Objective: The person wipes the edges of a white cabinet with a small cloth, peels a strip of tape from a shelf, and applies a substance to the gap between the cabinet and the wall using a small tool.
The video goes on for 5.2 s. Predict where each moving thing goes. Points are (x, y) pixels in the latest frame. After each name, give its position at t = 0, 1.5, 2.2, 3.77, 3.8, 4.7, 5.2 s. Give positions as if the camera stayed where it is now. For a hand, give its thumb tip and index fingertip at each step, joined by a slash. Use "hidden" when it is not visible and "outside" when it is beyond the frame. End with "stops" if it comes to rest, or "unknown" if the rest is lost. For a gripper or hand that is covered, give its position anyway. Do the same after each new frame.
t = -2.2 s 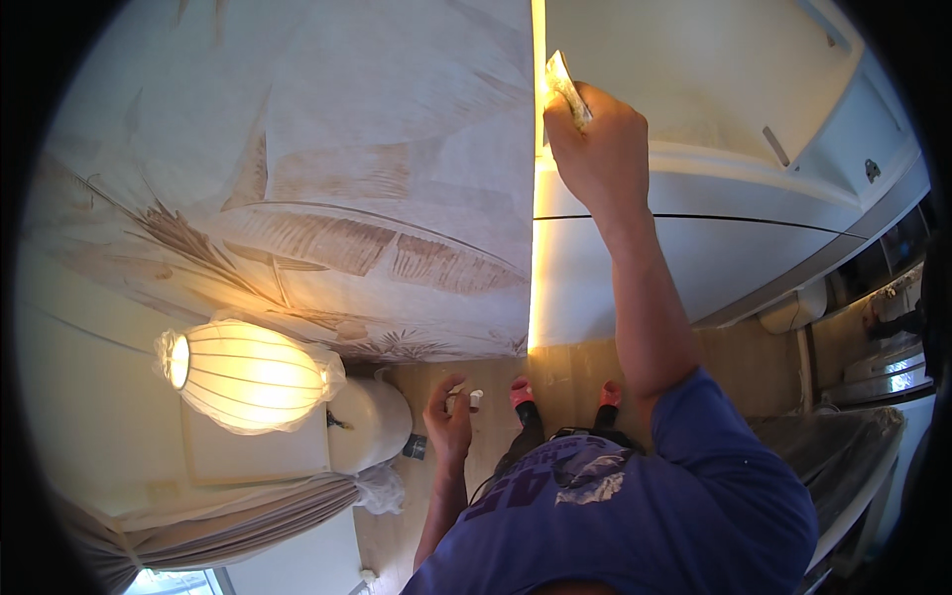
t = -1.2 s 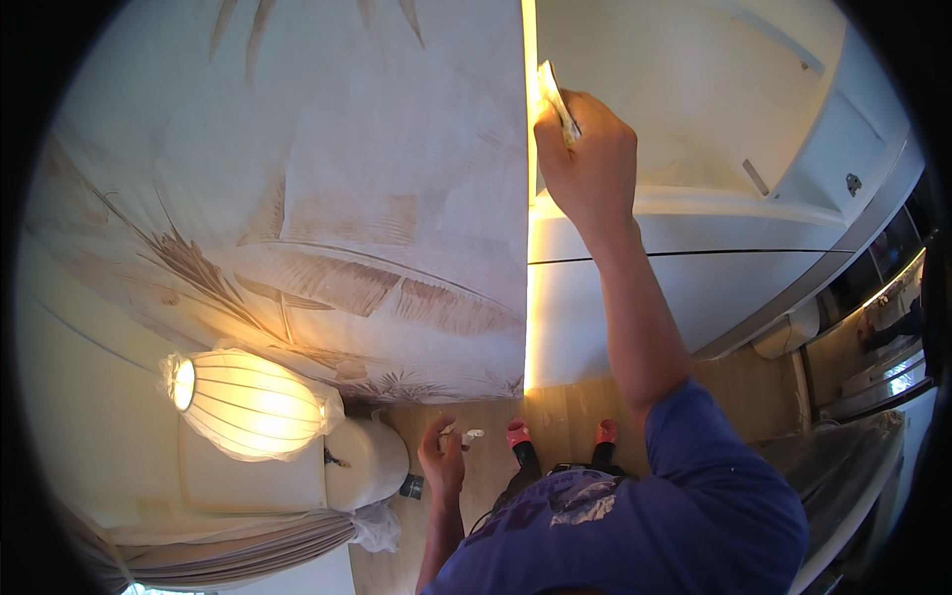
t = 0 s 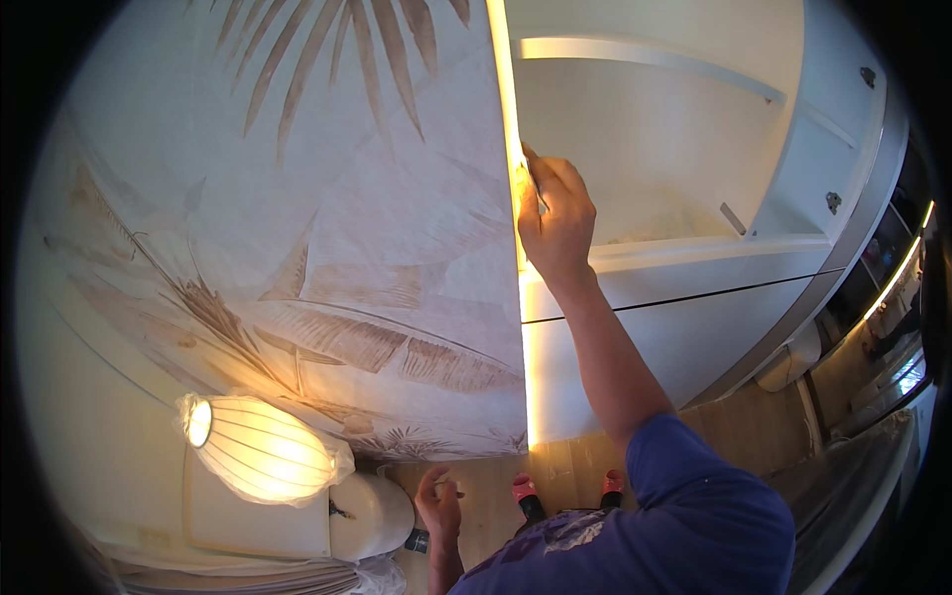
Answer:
small folded sandpaper piece: (533, 178) outside hidden hidden hidden (555, 158) (538, 232)
right hand: (533, 179)/(523, 142) outside unknown

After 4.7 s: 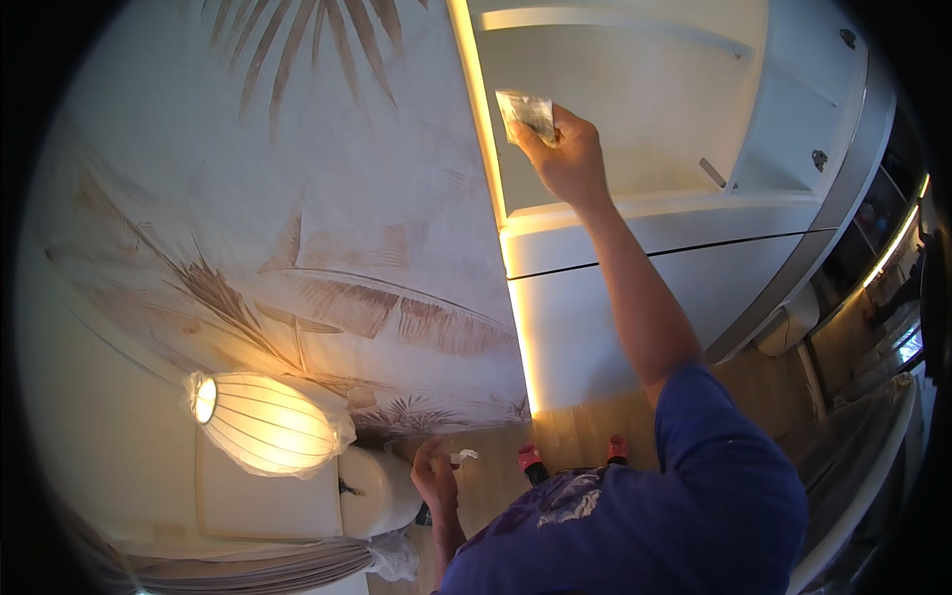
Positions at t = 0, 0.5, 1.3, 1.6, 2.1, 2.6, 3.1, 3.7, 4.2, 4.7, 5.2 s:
small folded sandpaper piece: (527, 116) (519, 189) (518, 198) (517, 183) (518, 181) (508, 97) (508, 33) outside outside outside hidden
right hand: (515, 126)/(514, 117) (515, 206)/(521, 197) (507, 207)/(513, 199) (505, 196)/(509, 186) (508, 202)/(513, 190) (484, 130)/(488, 115) (480, 54)/(492, 58) outside outside outside unknown

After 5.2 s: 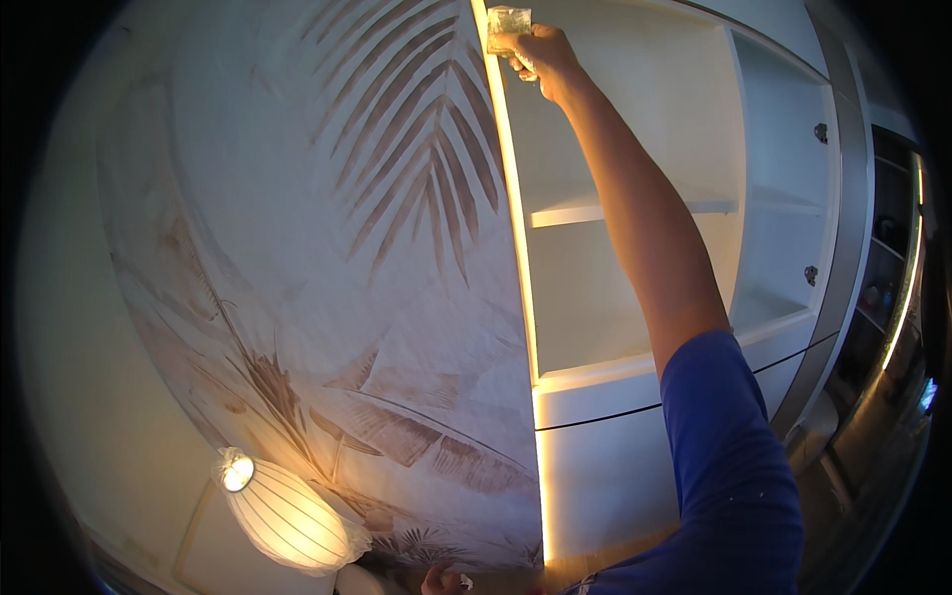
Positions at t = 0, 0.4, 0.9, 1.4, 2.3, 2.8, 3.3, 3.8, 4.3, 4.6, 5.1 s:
small folded sandpaper piece: (509, 25) (495, 3) (508, 6) outside (505, 15) (514, 31) (513, 33) (513, 50) (517, 39) (519, 54) (512, 13)
left hand: (452, 573)/(455, 565) (442, 574)/(448, 566) (445, 573)/(444, 562) (450, 568)/(448, 559) (436, 574)/(434, 564) (445, 573)/(444, 561) (448, 572)/(444, 562) (448, 572)/(447, 565) (443, 575)/(444, 567) (444, 574)/(442, 566) (450, 574)/(450, 566)
right hand: (492, 41)/(501, 43) (484, 8)/(489, 17) (481, 6)/(493, 12) (494, 1)/(503, 11) (480, 18)/(484, 28) (482, 31)/(493, 41) (484, 35)/(493, 44) (485, 49)/(494, 56) (486, 36)/(495, 45) (487, 50)/(494, 55) (484, 18)/(487, 35)

